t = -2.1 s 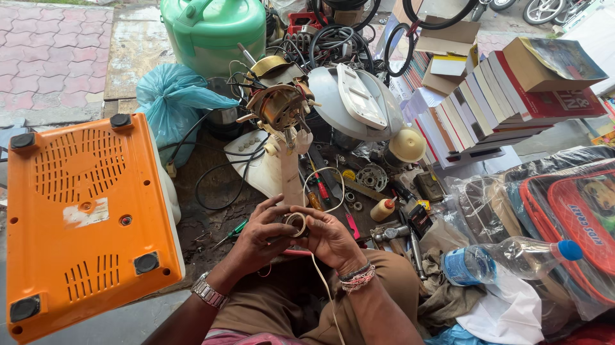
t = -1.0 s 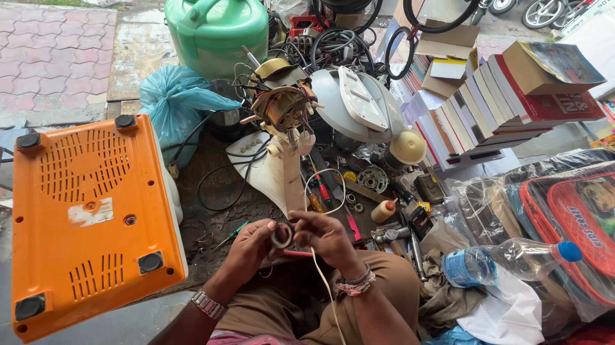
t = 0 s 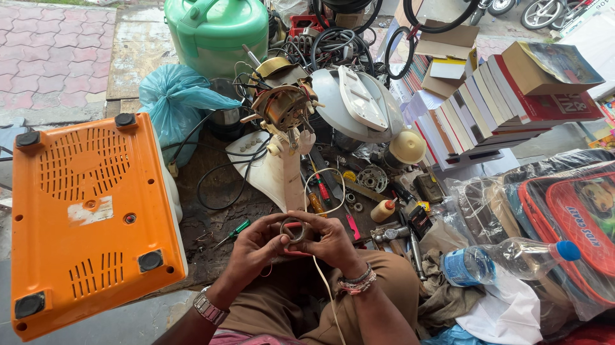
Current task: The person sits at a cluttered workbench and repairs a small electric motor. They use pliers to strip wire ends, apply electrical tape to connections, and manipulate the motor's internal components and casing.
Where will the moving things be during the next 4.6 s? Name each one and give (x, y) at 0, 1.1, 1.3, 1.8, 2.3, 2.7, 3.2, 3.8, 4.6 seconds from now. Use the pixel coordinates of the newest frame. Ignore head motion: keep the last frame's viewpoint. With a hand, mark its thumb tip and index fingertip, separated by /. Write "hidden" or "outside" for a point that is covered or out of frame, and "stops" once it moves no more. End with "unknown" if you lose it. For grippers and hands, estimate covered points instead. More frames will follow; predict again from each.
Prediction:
nearly empty tape roll: (293, 230) (306, 243) (397, 248) hidden hidden hidden hidden hidden hidden
left hand: (285, 237)/(289, 217) (273, 236)/(282, 205) (284, 246)/(287, 212) (295, 277)/(306, 240) (299, 256)/(301, 245) (293, 256)/(291, 263) (276, 243)/(272, 235) (269, 249)/(254, 220) (264, 242)/(257, 225)
right hand: (292, 248)/(289, 212) (317, 253)/(313, 215) (409, 245)/(394, 207) (492, 198)/(516, 119) (376, 156)/(395, 140) (325, 214)/(326, 202) (299, 234)/(300, 226) (292, 241)/(291, 233) (292, 240)/(291, 232)

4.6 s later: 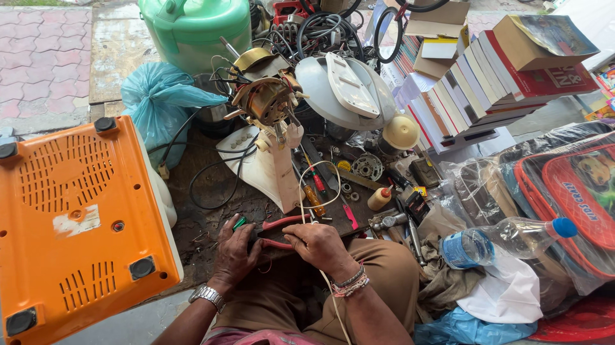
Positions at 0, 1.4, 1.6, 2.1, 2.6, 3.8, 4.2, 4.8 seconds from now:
grey fan base with white panel: (345, 91) (345, 91) (345, 91) (345, 91) (345, 91) (345, 87) (366, 83) (441, 128)
left hand: (260, 241)/(252, 224) (251, 242)/(249, 226) (250, 241)/(250, 225) (255, 246)/(253, 222) (252, 240)/(254, 221) (258, 240)/(250, 212) (257, 240)/(248, 213) (289, 249)/(288, 224)
right hand: (287, 238)/(285, 230) (293, 238)/(291, 231) (292, 239)/(291, 231) (290, 241)/(289, 234) (301, 225)/(302, 219) (365, 120)/(365, 117) (399, 126)/(396, 122) (456, 176)/(455, 172)

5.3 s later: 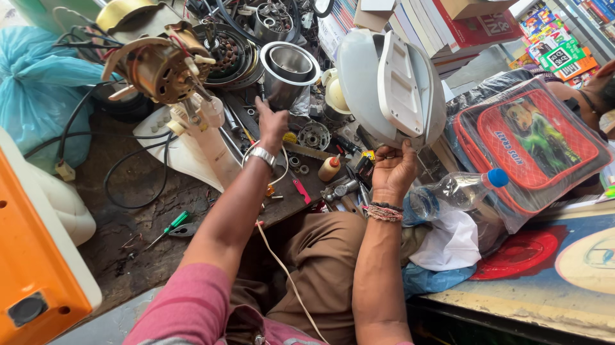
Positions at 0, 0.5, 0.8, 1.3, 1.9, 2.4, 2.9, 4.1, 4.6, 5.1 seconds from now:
grey fan base with white panel: (390, 88) (357, 78) (321, 83) (318, 89) (310, 92) (316, 108) (315, 107) (311, 71) stops
steel mixer jar: (287, 74) (292, 75) hidden hidden hidden (294, 47) (294, 47) hidden hidden hidden
small oil bottle with red nozzle: (330, 169) (330, 169) (330, 169) (330, 169) (330, 169) (330, 169) (330, 169) (330, 169) (330, 169) (333, 197)
left hand: (286, 114)/(255, 97) (301, 119)/(291, 102) (287, 154)/(283, 129) (188, 200)/(185, 185) (201, 183)/(170, 164) (227, 176)/(185, 157) (281, 134)/(256, 124) (281, 88)/(277, 85) (306, 169)/(304, 154) (325, 207)/(332, 177)
right hand: (409, 141)/(405, 139) (385, 135)/(382, 132) (357, 129)/(355, 126) (353, 134)/(350, 135) (313, 149)/(318, 144) (303, 154)/(320, 127) (308, 153)/(321, 128) (355, 132)/(358, 121) (364, 130)/(369, 118) (366, 132)/(371, 120)

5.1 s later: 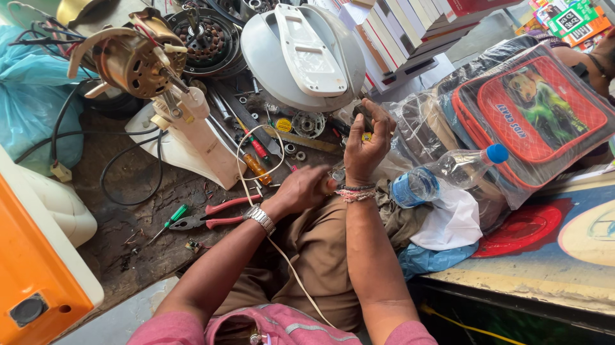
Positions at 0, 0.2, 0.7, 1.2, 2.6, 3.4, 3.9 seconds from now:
small oil bottle with red nozzle: (328, 183) (330, 159) (333, 169) (334, 174) stops
fan motor on white stand: (161, 94) (161, 94) (161, 94) (159, 88) (136, 112) (136, 94) (140, 106)
left hand: (323, 194)/(329, 164) (331, 170)/(330, 140) (240, 169)/(217, 155) (223, 144)/(170, 115) (210, 161)/(178, 136) (208, 160)/(178, 136) (206, 151)/(177, 127)
right hand: (361, 117)/(365, 103) (358, 117)/(360, 105) (295, 141)/(295, 135) (261, 169)/(257, 161) (189, 34)/(215, 53) (192, 43)/(211, 41) (189, 21)/(213, 38)

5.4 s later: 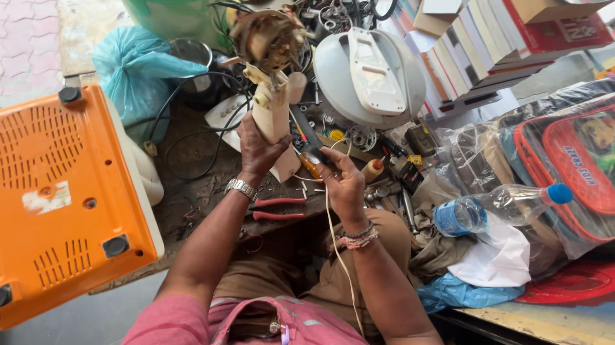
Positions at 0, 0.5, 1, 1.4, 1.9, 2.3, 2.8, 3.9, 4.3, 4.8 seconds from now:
fan motor on white stand: (267, 81) (265, 68) (272, 74) stops
black electrical tape roll: (315, 156) (308, 147) (308, 150) (309, 149) (298, 169) (302, 166) (292, 160) (297, 181) (276, 181) (268, 179)
left hand: (290, 138)/(259, 110) (291, 134)/(256, 101) (286, 140)/(245, 103) (299, 169)/(295, 153) (298, 180)/(292, 181) (293, 177)/(297, 172) (293, 176)/(289, 166) (303, 198)/(295, 190) (286, 184)/(282, 167) (283, 177)/(272, 174)
right hand: (319, 165)/(324, 148) (312, 158)/(315, 142) (315, 157)/(318, 144) (320, 157)/(319, 147) (311, 172)/(303, 155) (304, 164)/(303, 149) (307, 163)/(307, 158) (308, 168)/(305, 168) (314, 164)/(311, 164) (318, 161)/(313, 160)

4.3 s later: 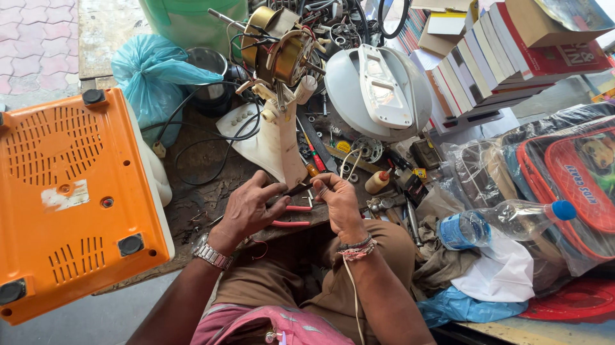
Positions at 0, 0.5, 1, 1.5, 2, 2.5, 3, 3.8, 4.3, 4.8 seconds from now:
black electrical tape roll: (276, 197) (268, 195) (268, 199) (268, 203) (268, 206) (263, 208) (256, 211) stops
strip of black tape: (300, 187) (297, 190) (303, 186) (309, 181) (317, 174) (324, 177) (301, 146) (284, 28) (293, 29) (289, 26)
left hand: (285, 201)/(282, 183) (283, 193)/(273, 189) (279, 201)/(278, 195) (297, 223)/(295, 224) (274, 207)/(272, 197) (292, 218)/(287, 184) (232, 114)/(244, 98) (251, 56)/(246, 50) (270, 57)/(268, 47) (263, 47)/(254, 44)
right hand: (315, 181)/(313, 181) (320, 178)/(315, 177) (286, 212)/(297, 175) (306, 226)/(308, 234) (326, 210)/(312, 187) (297, 208)/(300, 179) (285, 177)/(310, 134) (266, 61)/(300, 1) (272, 67)/(312, 2) (269, 64)/outside

